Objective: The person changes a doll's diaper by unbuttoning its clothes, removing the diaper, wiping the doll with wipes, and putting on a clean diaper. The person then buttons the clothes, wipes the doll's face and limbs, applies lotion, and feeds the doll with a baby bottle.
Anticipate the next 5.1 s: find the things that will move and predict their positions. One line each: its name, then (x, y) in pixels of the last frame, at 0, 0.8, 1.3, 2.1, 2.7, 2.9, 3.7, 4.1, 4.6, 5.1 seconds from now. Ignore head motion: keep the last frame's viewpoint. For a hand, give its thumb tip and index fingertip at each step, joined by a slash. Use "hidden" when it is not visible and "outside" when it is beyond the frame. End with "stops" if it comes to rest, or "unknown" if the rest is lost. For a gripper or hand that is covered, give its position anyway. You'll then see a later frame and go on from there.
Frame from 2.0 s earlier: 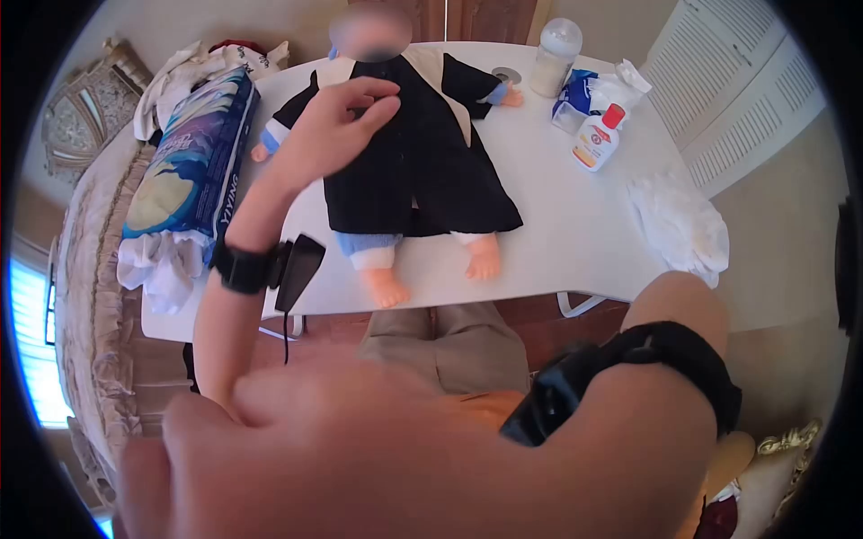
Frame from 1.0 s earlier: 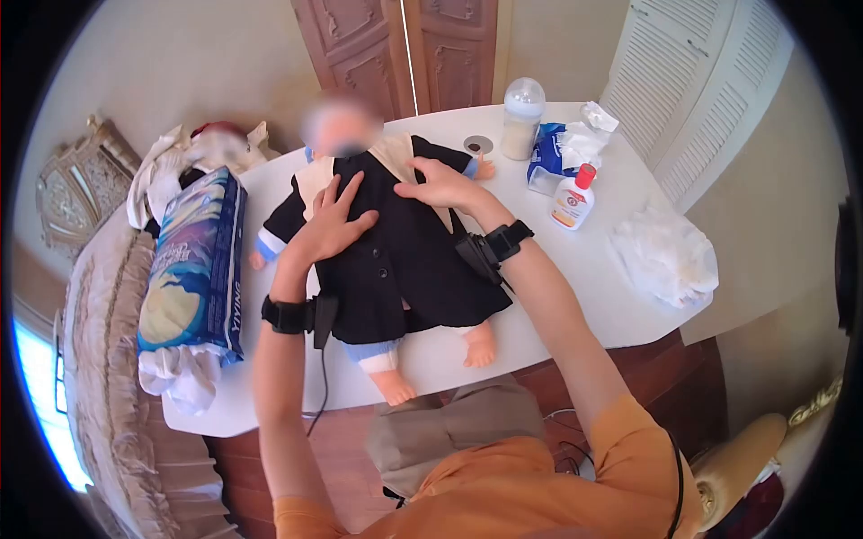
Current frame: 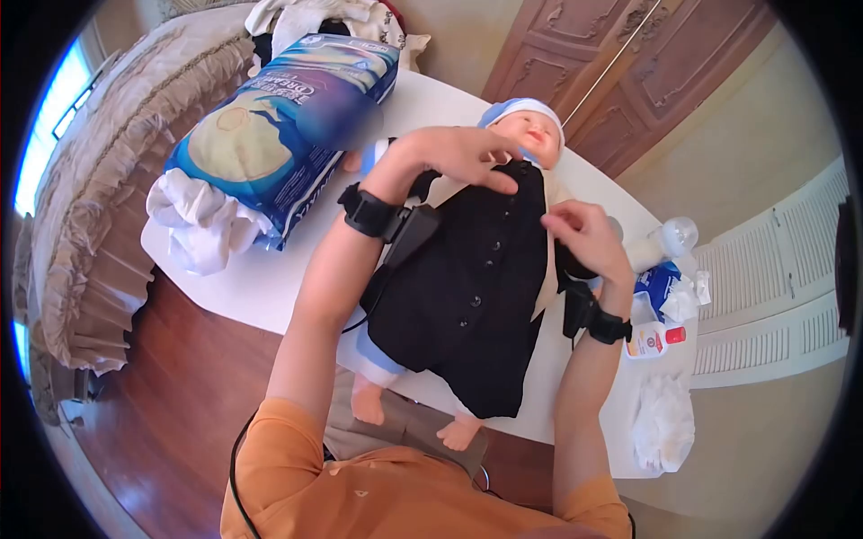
left hand: (511, 188)/(514, 159) (497, 183)/(509, 167) (510, 175)/(530, 167) (526, 163)/(503, 170) (520, 156)/(518, 158) (519, 156)/(516, 157) (512, 151)/(502, 154) (527, 181)/(498, 183) (517, 171)/(500, 173) (518, 173)/(511, 171)
right hand: (545, 220)/(550, 220) (533, 186)/(529, 170) (527, 192)/(521, 177) (524, 190)/(514, 174) (532, 180)/(532, 168) (531, 181)/(530, 169) (531, 187)/(533, 176) (528, 194)/(523, 182) (525, 200)/(517, 182) (522, 186)/(529, 179)

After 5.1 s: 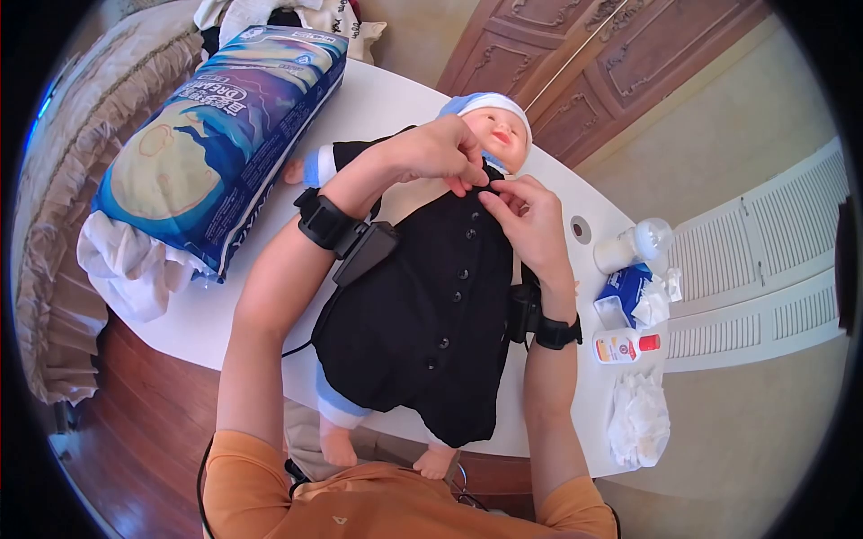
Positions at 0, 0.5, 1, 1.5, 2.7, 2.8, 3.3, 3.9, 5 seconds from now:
left hand: (482, 182)/(473, 179) (488, 161)/(463, 168) (475, 236)/(450, 220) (482, 206)/(464, 206) (497, 232)/(456, 231) (491, 221)/(455, 226) (489, 216)/(472, 215) (489, 206)/(477, 211) (489, 216)/(461, 218)
right hand: (487, 197)/(494, 187) (507, 191)/(506, 188) (482, 218)/(488, 223) (495, 220)/(496, 218) (499, 209)/(499, 214) (501, 210)/(501, 215) (487, 231)/(496, 228) (497, 222)/(496, 221) (492, 245)/(492, 244)

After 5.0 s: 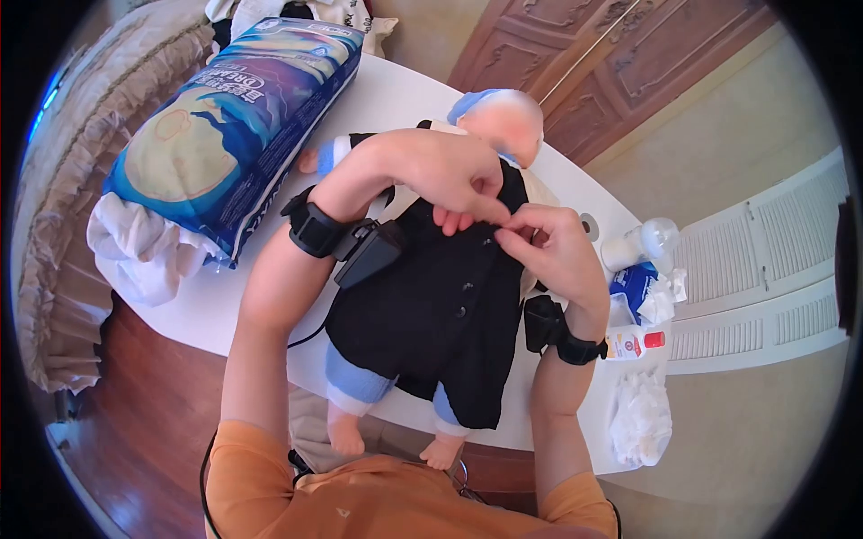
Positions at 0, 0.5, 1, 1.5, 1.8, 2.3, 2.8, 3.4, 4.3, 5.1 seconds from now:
left hand: (504, 207)/(475, 208) (511, 240)/(470, 239) (490, 226)/(470, 228) (495, 221)/(486, 220) (492, 217)/(484, 215) (493, 211)/(489, 212) (493, 209)/(490, 210) (519, 235)/(473, 234) (501, 233)/(491, 227) (507, 226)/(497, 220)
right hand: (505, 236)/(505, 235) (509, 242)/(508, 238) (504, 237)/(506, 237) (516, 236)/(516, 235) (509, 234)/(513, 233) (510, 235)/(512, 235) (512, 228)/(513, 226) (519, 226)/(518, 229) (505, 247)/(508, 240) (511, 241)/(514, 238)

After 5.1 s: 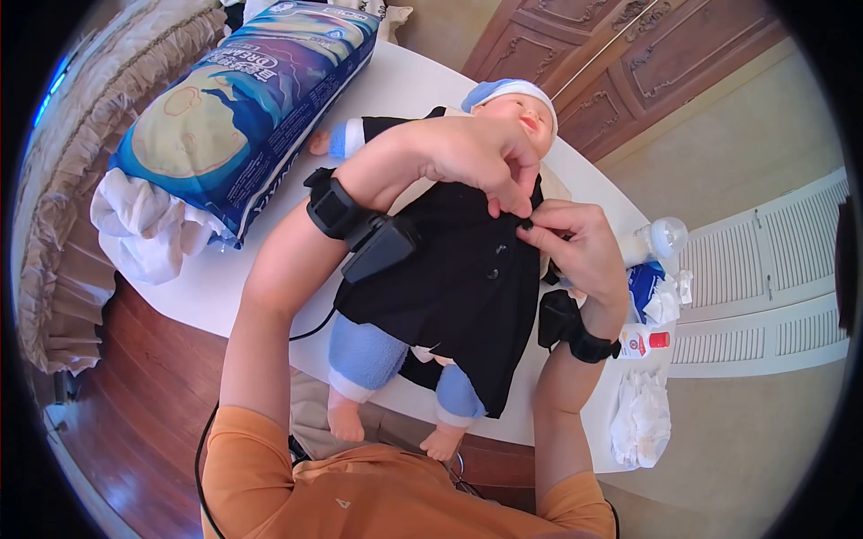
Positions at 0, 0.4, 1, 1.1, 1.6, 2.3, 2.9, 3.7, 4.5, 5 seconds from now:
black buttoned doll outfit with cream collar: (465, 255) (467, 247) (475, 293) (476, 298) (477, 289) (474, 276) (489, 289) (480, 297) (461, 293) (466, 279)
left hand: (522, 215)/(512, 209) (496, 199)/(484, 193) (516, 282)/(472, 260) (512, 296)/(475, 265) (504, 261)/(494, 259) (496, 237)/(486, 240) (507, 281)/(479, 274) (482, 281)/(475, 279) (338, 250)/(349, 238) (474, 230)/(513, 218)
right hand: (524, 231)/(527, 228) (536, 235)/(545, 235) (536, 270)/(535, 263) (527, 273)/(524, 269) (507, 278)/(515, 269) (511, 273)/(514, 263) (521, 276)/(525, 272) (497, 302)/(504, 292) (587, 331)/(593, 323) (536, 242)/(530, 205)

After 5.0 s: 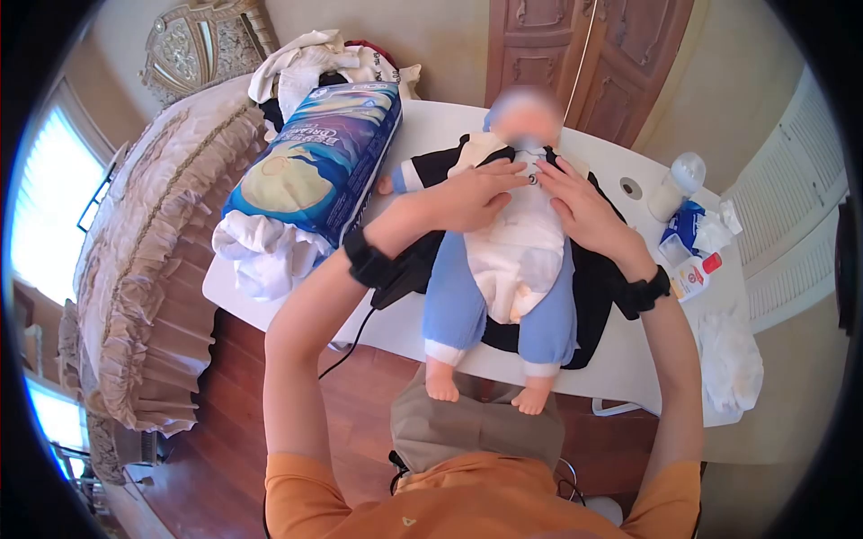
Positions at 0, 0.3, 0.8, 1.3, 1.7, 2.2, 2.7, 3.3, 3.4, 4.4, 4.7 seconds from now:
left hand: (503, 201)/(529, 185) (487, 200)/(504, 174) (496, 207)/(495, 171) (497, 172)/(478, 166) (509, 192)/(474, 197) (502, 193)/(473, 201) (491, 191)/(478, 194) (482, 193)/(476, 188) (482, 193)/(477, 187) (452, 180)/(443, 188) (436, 179)/(427, 184)
right hand: (558, 202)/(543, 176) (573, 201)/(567, 176) (568, 204)/(560, 186) (556, 194)/(569, 197) (550, 202)/(568, 209) (548, 198)/(566, 208) (550, 200)/(564, 207) (544, 198)/(568, 205) (548, 198)/(569, 205) (568, 196)/(576, 205) (575, 197)/(584, 205)

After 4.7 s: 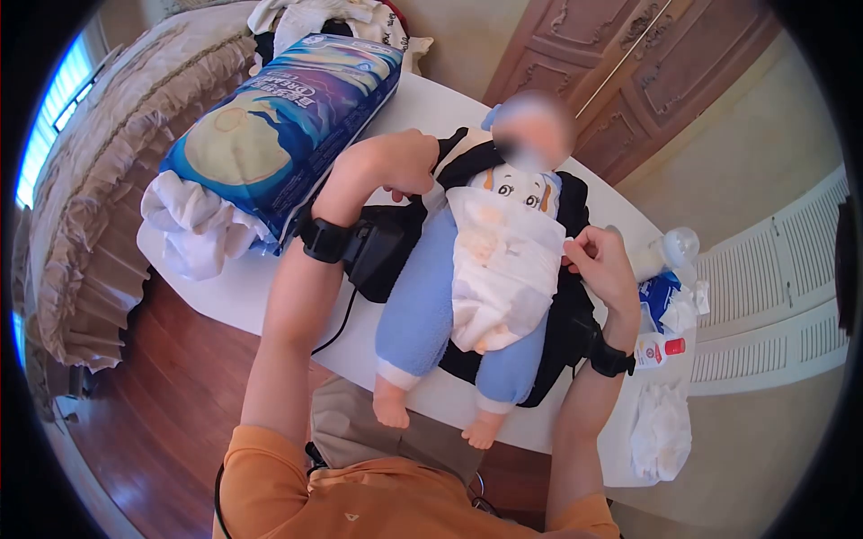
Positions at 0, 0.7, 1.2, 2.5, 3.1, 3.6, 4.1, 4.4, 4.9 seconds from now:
white patterned diaper: (503, 269) (503, 269) (502, 283) (501, 292) (505, 324) (511, 314) (512, 302) (515, 304) (509, 293)
left hand: (418, 180)/(406, 183) (508, 266)/(543, 236) (499, 267)/(524, 238) (496, 239)/(482, 194) (475, 268)/(464, 216) (465, 242)/(473, 241) (468, 251)/(471, 251) (471, 259)/(461, 262) (441, 197)/(432, 191)
right hand: (567, 245)/(573, 256) (563, 243)/(567, 253) (566, 251)/(570, 261) (543, 252)/(571, 228) (541, 333)/(542, 283) (545, 325)/(554, 278) stops

